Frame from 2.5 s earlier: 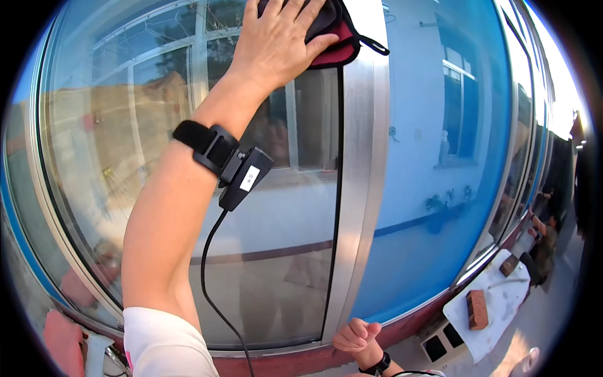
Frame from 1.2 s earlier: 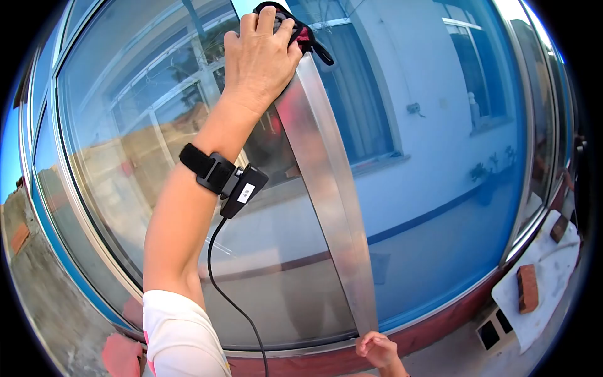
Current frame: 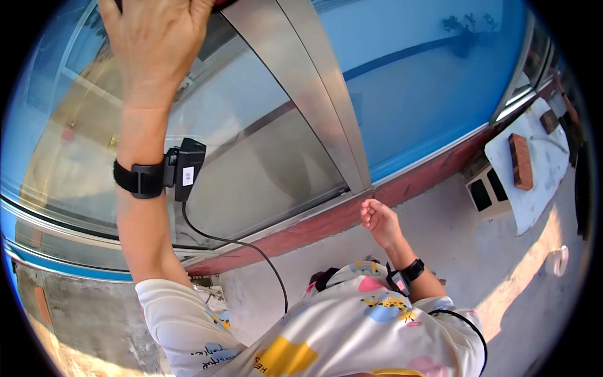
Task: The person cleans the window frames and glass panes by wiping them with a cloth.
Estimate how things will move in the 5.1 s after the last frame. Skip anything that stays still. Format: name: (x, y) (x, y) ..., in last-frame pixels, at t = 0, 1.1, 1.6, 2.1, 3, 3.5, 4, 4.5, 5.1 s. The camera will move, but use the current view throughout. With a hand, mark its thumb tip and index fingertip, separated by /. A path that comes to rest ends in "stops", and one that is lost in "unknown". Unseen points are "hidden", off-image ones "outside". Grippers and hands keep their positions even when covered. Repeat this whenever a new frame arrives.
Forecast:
gray and pink cleaning cloth: (219, 4) (99, 33) (282, 131) (190, 116) (257, 185) (240, 194) (226, 201) (27, 116) (194, 200)
right hand: (373, 197)/(364, 199) (384, 209)/(380, 209) (382, 222)/(377, 222) (371, 226)/(365, 227) (367, 223)/(363, 225) (358, 213)/(356, 215) (313, 236)/(309, 238) (320, 226)/(317, 227) (312, 233)/(310, 235)

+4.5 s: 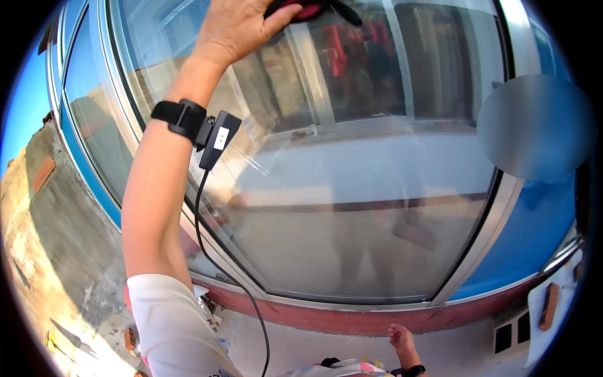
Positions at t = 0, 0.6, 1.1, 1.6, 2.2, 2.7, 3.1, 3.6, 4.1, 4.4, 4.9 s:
gray and pink cleaning cloth: (303, 8) (333, 250) (231, 46) (265, 211) (163, 111) (205, 183) (241, 251) (289, 247) (210, 200) (290, 259) (401, 188)
left hand: outside (329, 268)/(349, 264) (218, 39)/(204, 7) (274, 241)/(272, 223) (166, 101)/(145, 84) (230, 210)/(210, 191) (257, 247)/(237, 235) (294, 267)/(296, 255) (230, 211)/(202, 203) (310, 266)/(307, 253) (415, 224)/(435, 204)
right hand: (397, 326)/(393, 326) (384, 329)/(381, 330) (379, 334)/(376, 335) (365, 337)/(362, 339) (354, 337)/(351, 337) (366, 337)/(362, 338) (359, 343)/(354, 345) (367, 336)/(362, 337) (382, 344)/(377, 344) (382, 346)/(378, 347) (398, 354)/(393, 354)

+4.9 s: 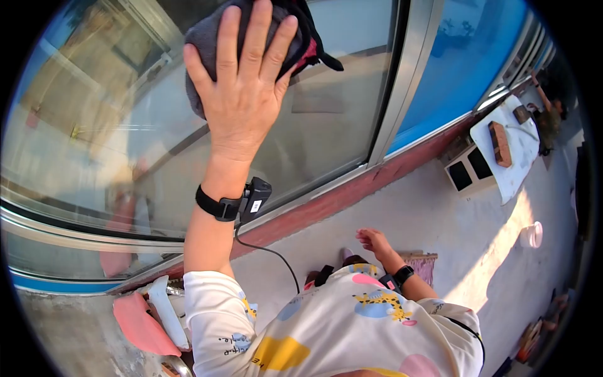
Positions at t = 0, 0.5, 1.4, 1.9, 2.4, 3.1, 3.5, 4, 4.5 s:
gray and pink cleaning cloth: (254, 49) (322, 58) (313, 164) (297, 123) (254, 193) (199, 232) (245, 223) (257, 217) (243, 225)
left hand: (299, 86)/(313, 47) (339, 45)/(367, 8) (295, 171)/(320, 160) (317, 139)/(340, 121) (248, 199)/(264, 186) (197, 232)/(192, 242) (245, 218)/(241, 224) (249, 218)/(245, 221) (250, 221)/(240, 222)
right hand: (364, 231)/(359, 233) (378, 235)/(372, 236) (377, 241)/(371, 242) (361, 235)/(357, 238) (373, 232)/(369, 233) (355, 254)/(350, 255) (373, 236)/(369, 238) (365, 231)/(362, 233) (363, 233)/(361, 236)

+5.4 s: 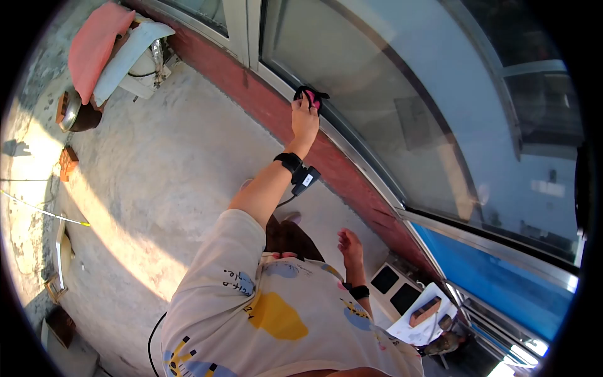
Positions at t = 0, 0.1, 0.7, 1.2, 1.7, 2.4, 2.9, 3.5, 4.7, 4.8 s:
gray and pink cleaning cloth: (309, 99) (323, 111) (302, 94) (317, 106) (308, 99) (333, 126) (307, 100) (303, 96) (324, 116) (350, 141)
left hand: (319, 113)/(312, 97) (324, 116)/(318, 100) (310, 104)/(304, 92) (321, 114)/(317, 99) (311, 104)/(304, 95) (334, 125)/(326, 114) (312, 104)/(307, 96) (306, 96)/(301, 91) (337, 127)/(331, 119) (362, 156)/(357, 146)
right hand: (349, 232)/(344, 231) (347, 233)/(342, 232) (354, 229)/(349, 227) (351, 232)/(345, 231) (354, 230)/(348, 228) (356, 240)/(350, 237) (357, 239)/(352, 236) (359, 243)/(353, 240) stops

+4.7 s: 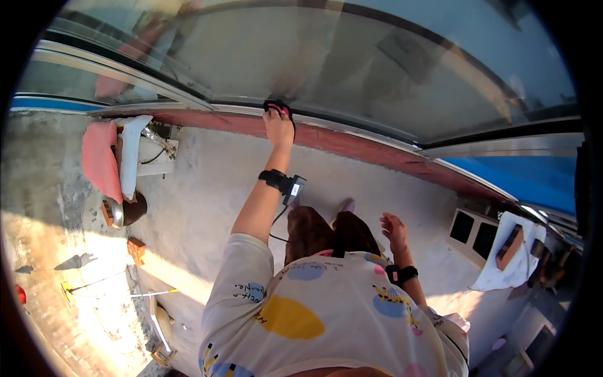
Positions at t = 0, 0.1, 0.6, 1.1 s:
gray and pink cleaning cloth: (278, 111) (310, 118) (421, 190) (425, 218)
left hand: (294, 112)/(287, 108) (329, 124)/(322, 117) (414, 174)/(420, 175) (423, 212)/(420, 207)
right hand: (390, 215)/(385, 214) (391, 212)/(385, 211) (453, 205)/(435, 189) (425, 226)/(431, 223)

